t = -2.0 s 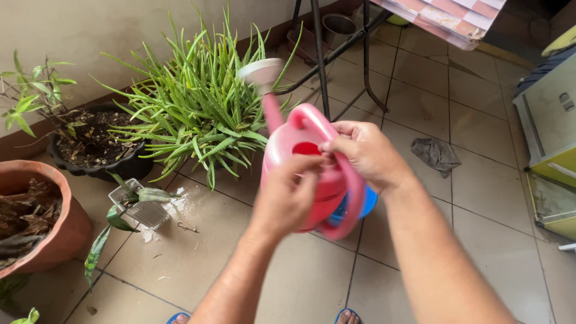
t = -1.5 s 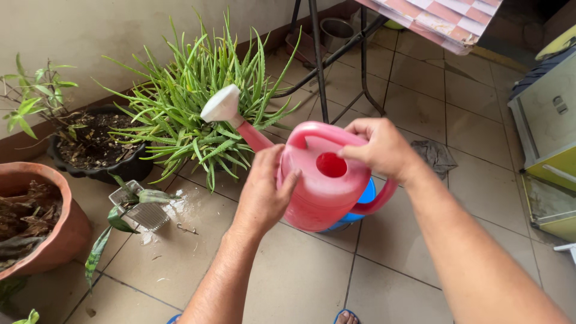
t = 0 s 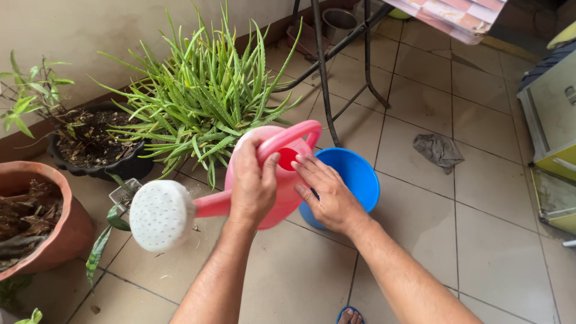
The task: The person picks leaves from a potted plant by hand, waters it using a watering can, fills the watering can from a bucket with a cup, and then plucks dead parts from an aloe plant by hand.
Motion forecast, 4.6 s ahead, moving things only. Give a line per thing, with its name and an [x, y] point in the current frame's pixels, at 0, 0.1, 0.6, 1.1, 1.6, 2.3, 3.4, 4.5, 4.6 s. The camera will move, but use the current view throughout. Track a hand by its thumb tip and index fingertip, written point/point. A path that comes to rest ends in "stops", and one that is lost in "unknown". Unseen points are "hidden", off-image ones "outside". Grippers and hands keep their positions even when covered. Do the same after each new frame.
pink watering can: [268, 176] [267, 171] [276, 164] [276, 159] [280, 159] [281, 159] [266, 171] [271, 171] [272, 170]
clear plastic cup: hidden hidden hidden [334, 208] hidden hidden [343, 162] [326, 177] [327, 176]
left hand: [275, 153]/[265, 140] [278, 153]/[266, 138] [274, 142]/[260, 134] [270, 141]/[257, 133] [276, 143]/[264, 135] [278, 142]/[266, 134] [265, 143]/[257, 134] [274, 146]/[264, 139] [274, 146]/[265, 140]
right hand: [295, 187]/[292, 161] [296, 186]/[294, 161] [340, 213]/[338, 197] [338, 228]/[334, 211] [328, 223]/[332, 203] [335, 217]/[350, 200] [356, 170]/[360, 165] [324, 192]/[335, 187] [324, 190]/[336, 181]

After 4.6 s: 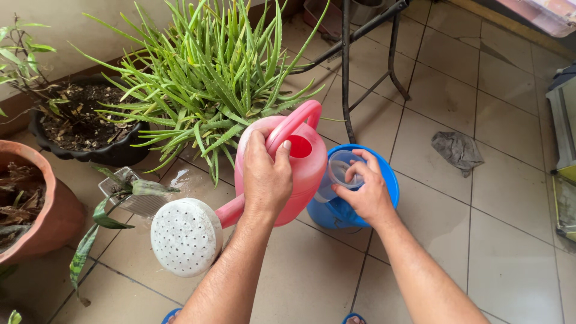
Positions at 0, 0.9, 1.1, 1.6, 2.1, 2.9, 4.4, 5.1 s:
pink watering can: [282, 168] [299, 155] [322, 157] [332, 157] stops
clear plastic cup: [339, 176] [380, 151] [399, 147] [402, 157] [397, 148] [396, 147] [410, 152] [420, 147]
left hand: [286, 141]/[276, 133] [310, 138]/[300, 125] [332, 146]/[322, 131] [348, 149]/[339, 127] stops
right hand: [334, 189]/[347, 181] [372, 157]/[398, 125] [386, 153]/[415, 116] [385, 166]/[405, 128] [385, 165]/[398, 127] [379, 165]/[397, 130] [388, 164]/[401, 125] [394, 161]/[409, 118]

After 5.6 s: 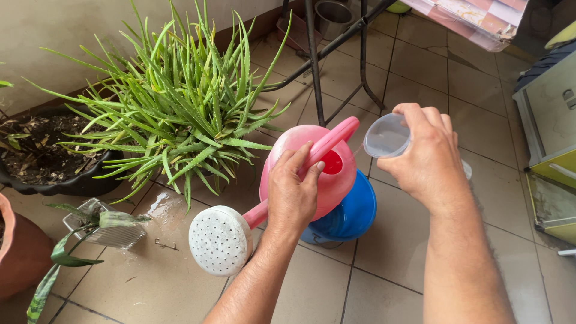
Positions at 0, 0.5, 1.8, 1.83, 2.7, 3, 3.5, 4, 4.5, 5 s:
pink watering can: [308, 173] [309, 172] [310, 172] [310, 172] [307, 171] [305, 171] [296, 172] [279, 175] [265, 166] [252, 162]
clear plastic cup: [407, 146] [403, 149] [410, 149] [410, 149] [387, 148] [374, 163] [345, 196] [334, 218] [324, 221] [311, 201]
left hand: [323, 164]/[312, 141] [325, 164]/[313, 141] [328, 164]/[318, 141] [328, 164]/[318, 141] [322, 162]/[312, 140] [317, 162]/[306, 142] [295, 156]/[287, 140] [273, 155]/[265, 139] [255, 147]/[245, 129] [236, 144]/[225, 126]
right hand: [382, 159]/[395, 114] [378, 162]/[388, 117] [380, 163]/[390, 114] [380, 163]/[391, 114] [378, 153]/[413, 121] [367, 164]/[402, 138] [346, 197]/[358, 195] [336, 220]/[339, 219] [334, 224]/[339, 221] [320, 232]/[323, 228]

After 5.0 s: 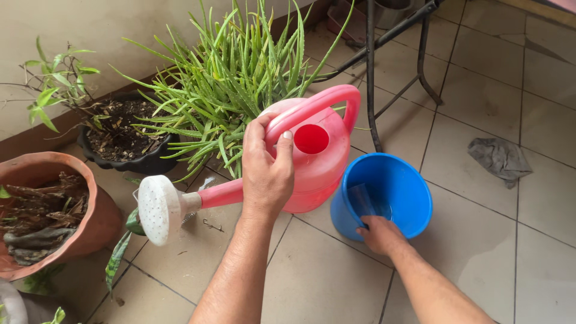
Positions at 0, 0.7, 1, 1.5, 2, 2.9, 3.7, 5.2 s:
pink watering can: [301, 153] [223, 139] [209, 135] [166, 138] [108, 144] [110, 142] [109, 136] [146, 122]
potted aloe plant: [239, 92] [239, 92] [239, 92] [239, 92] [239, 92] [262, 99] [253, 102] [284, 171]
left hand: [287, 134]/[277, 116] [184, 123]/[171, 103] [164, 124]/[151, 107] [119, 133]/[101, 114] [62, 141]/[43, 127] [60, 146]/[38, 129] [68, 137]/[45, 119] [91, 116]/[69, 95]
right hand: [358, 230]/[361, 225] [392, 203]/[398, 185] [331, 158]/[329, 159] [308, 155]/[310, 149] [289, 178]/[289, 173] [311, 151]/[302, 152] [295, 160]/[282, 158] [352, 222]/[351, 214]

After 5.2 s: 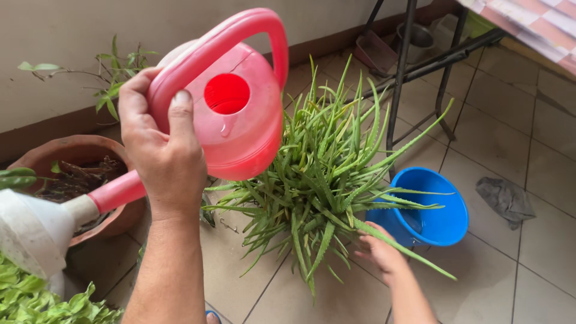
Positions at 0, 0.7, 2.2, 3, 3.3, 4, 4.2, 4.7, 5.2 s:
pink watering can: [219, 110] [201, 117] [213, 116] [209, 114] [210, 117] [181, 128] [166, 150] [199, 186] [234, 180]
left hand: [179, 98]/[164, 78] [166, 94]/[149, 76] [180, 97]/[165, 76] [173, 90]/[160, 75] [176, 94]/[161, 73] [145, 98]/[133, 83] [132, 116]/[126, 95] [192, 151]/[200, 132] [239, 128]/[233, 152]
right hand: [365, 235]/[365, 227] [355, 168]/[362, 149] [349, 159]/[343, 156] [389, 152]/[391, 150] [315, 164]/[321, 147] [325, 168]/[329, 159] [327, 166]/[331, 155] [249, 190]/[252, 165] [253, 182]/[251, 173]

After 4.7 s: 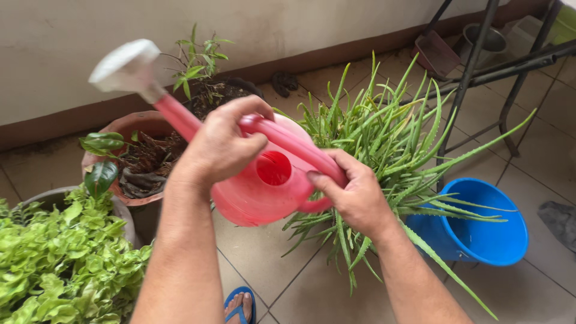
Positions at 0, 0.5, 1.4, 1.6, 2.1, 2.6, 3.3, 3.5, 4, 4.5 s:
pink watering can: [263, 169] [294, 168] [232, 189] [234, 185] [212, 184] [216, 185] [217, 175] [218, 176] [219, 174] [223, 177]
left hand: [261, 137]/[269, 121] [304, 120]/[294, 142] [227, 144]/[236, 162] [220, 136]/[235, 155] [212, 135]/[222, 156] [219, 136]/[226, 147] [223, 128]/[230, 144] [225, 127]/[233, 142] [229, 129]/[236, 145] [233, 132]/[239, 148]
right hand: [308, 179]/[311, 157] [314, 172]/[311, 164] [376, 169]/[386, 153] [369, 166]/[382, 149] [378, 158]/[392, 146] [384, 159]/[404, 134] [397, 127]/[398, 120] [375, 123]/[372, 126] [389, 121]/[396, 122] [400, 116]/[391, 120]

